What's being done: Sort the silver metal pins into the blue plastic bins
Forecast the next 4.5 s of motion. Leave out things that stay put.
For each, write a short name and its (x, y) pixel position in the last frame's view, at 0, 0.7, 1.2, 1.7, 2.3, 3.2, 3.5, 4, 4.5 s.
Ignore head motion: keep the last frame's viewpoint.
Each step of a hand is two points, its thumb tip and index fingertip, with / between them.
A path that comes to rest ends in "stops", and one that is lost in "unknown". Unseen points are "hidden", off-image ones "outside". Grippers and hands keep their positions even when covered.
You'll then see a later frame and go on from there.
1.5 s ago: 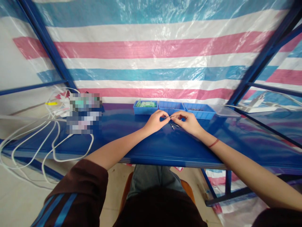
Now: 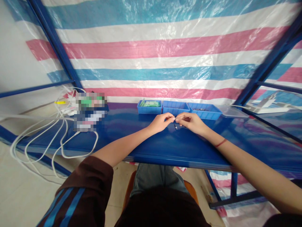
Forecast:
silver metal pin: (175, 119) (176, 117) (176, 116) (180, 112) hidden hidden hidden hidden hidden
left hand: (175, 119)/(175, 120) (176, 117)/(175, 116) (174, 116)/(175, 115) (173, 120)/(174, 118) (167, 125)/(167, 125) (173, 117)/(175, 116) (173, 117)/(175, 117) (178, 121)/(177, 122) (176, 121)/(177, 120)
right hand: (175, 121)/(176, 120) (176, 118)/(176, 119) (176, 119)/(177, 119) (182, 113)/(182, 114) (196, 108)/(195, 103) (174, 122)/(173, 122) (176, 118)/(175, 118) (177, 118)/(178, 120) (176, 120)/(177, 120)

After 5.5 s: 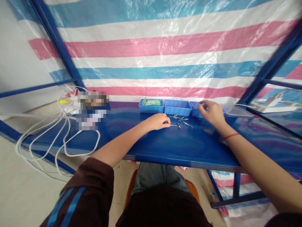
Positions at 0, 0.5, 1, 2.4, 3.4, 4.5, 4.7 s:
silver metal pin: hidden (175, 118) (177, 114) (201, 103) hidden hidden hidden
silver metal pin: hidden hidden hidden hidden (176, 118) (203, 101) (203, 104)
left hand: (169, 126)/(169, 126) (174, 118)/(174, 119) (175, 115)/(175, 118) (179, 128)/(179, 126) (174, 120)/(177, 119) (177, 125)/(178, 122) (180, 131)/(181, 129)
right hand: (199, 105)/(198, 104) (176, 120)/(175, 121) (179, 115)/(178, 113) (203, 100)/(200, 104) (177, 120)/(175, 122) (204, 102)/(203, 105) (202, 103)/(203, 103)

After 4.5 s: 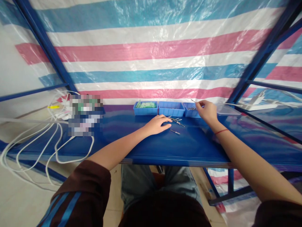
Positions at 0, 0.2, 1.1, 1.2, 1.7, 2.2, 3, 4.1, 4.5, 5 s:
silver metal pin: (175, 132) (176, 132) (171, 120) (171, 120) (172, 118) (193, 102) hidden hidden hidden hidden
silver metal pin: hidden hidden hidden hidden hidden hidden (170, 116) (189, 101) hidden hidden
left hand: (171, 126)/(172, 123) (174, 131)/(175, 130) (171, 120)/(171, 119) (171, 119)/(171, 120) (171, 120)/(171, 120) (168, 122)/(172, 122) (170, 116)/(169, 113) (170, 124)/(171, 119) (171, 128)/(172, 120) (171, 128)/(172, 120)
right hand: (195, 103)/(195, 105) (194, 103)/(194, 104) (170, 123)/(168, 124) (169, 123)/(169, 124) (172, 116)/(174, 119) (192, 104)/(191, 103) (172, 118)/(172, 121) (190, 102)/(188, 103) (185, 108)/(187, 106) (174, 123)/(176, 121)

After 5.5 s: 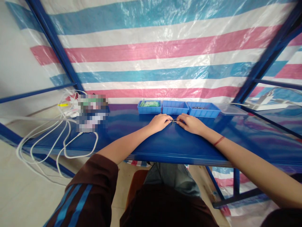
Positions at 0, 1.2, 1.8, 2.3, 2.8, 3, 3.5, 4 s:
silver metal pin: (175, 120) (175, 116) (191, 100) hidden hidden hidden hidden hidden
left hand: (170, 121)/(173, 121) (174, 115)/(173, 116) (174, 122)/(174, 117) (173, 123)/(175, 123) (171, 121)/(174, 120) (170, 120)/(174, 119) (174, 117)/(173, 119) (176, 119)/(176, 119)
right hand: (177, 122)/(177, 122) (174, 119)/(174, 123) (193, 101)/(191, 101) (191, 110)/(188, 107) (177, 123)/(176, 123) (177, 122)/(176, 123) (175, 121)/(172, 119) (176, 119)/(177, 119)

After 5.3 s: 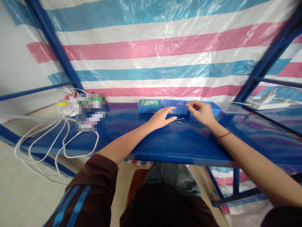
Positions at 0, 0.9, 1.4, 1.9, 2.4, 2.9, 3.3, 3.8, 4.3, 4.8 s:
silver metal pin: hidden (174, 121) (174, 118) (175, 113) (178, 111) (200, 99) hidden hidden hidden hidden
silver metal pin: hidden hidden hidden hidden hidden hidden hidden (176, 114) (179, 115) (180, 105)
left hand: (176, 118)/(176, 109) (172, 121)/(175, 121) (173, 121)/(173, 120) (173, 113)/(173, 115) (176, 113)/(176, 114) (173, 122)/(172, 121) (172, 121)/(172, 123) (174, 114)/(176, 112) (179, 118)/(180, 119) (176, 115)/(175, 112)
right hand: (187, 105)/(186, 107) (176, 122)/(174, 123) (177, 118)/(176, 119) (176, 116)/(176, 119) (179, 112)/(176, 110) (200, 100)/(200, 99) (183, 113)/(180, 114) (176, 117)/(174, 118) (178, 114)/(180, 115) (181, 108)/(182, 112)

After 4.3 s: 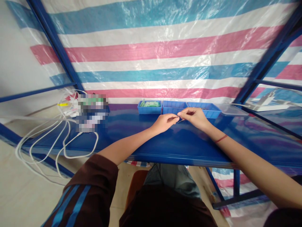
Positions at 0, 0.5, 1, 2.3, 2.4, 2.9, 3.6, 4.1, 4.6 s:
silver metal pin: (179, 116) (180, 106) (201, 102) hidden hidden hidden hidden hidden hidden
silver metal pin: hidden hidden hidden (174, 115) (174, 115) (176, 116) (193, 102) hidden hidden
silver metal pin: (168, 125) (168, 125) (168, 125) (168, 125) (168, 125) (168, 125) (168, 125) (168, 125) (174, 123)
left hand: (179, 119)/(180, 120) (175, 116)/(175, 113) (172, 123)/(172, 124) (172, 112)/(174, 112) (172, 111)/(173, 111) (176, 119)/(177, 120) (175, 120)/(176, 112) (173, 123)/(175, 122) (173, 124)/(175, 122)
right hand: (177, 115)/(179, 116) (181, 109)/(181, 113) (202, 102)/(202, 104) (175, 119)/(173, 119) (175, 119)/(173, 119) (176, 116)/(177, 119) (197, 104)/(195, 106) (185, 114)/(187, 110) (177, 123)/(177, 120)

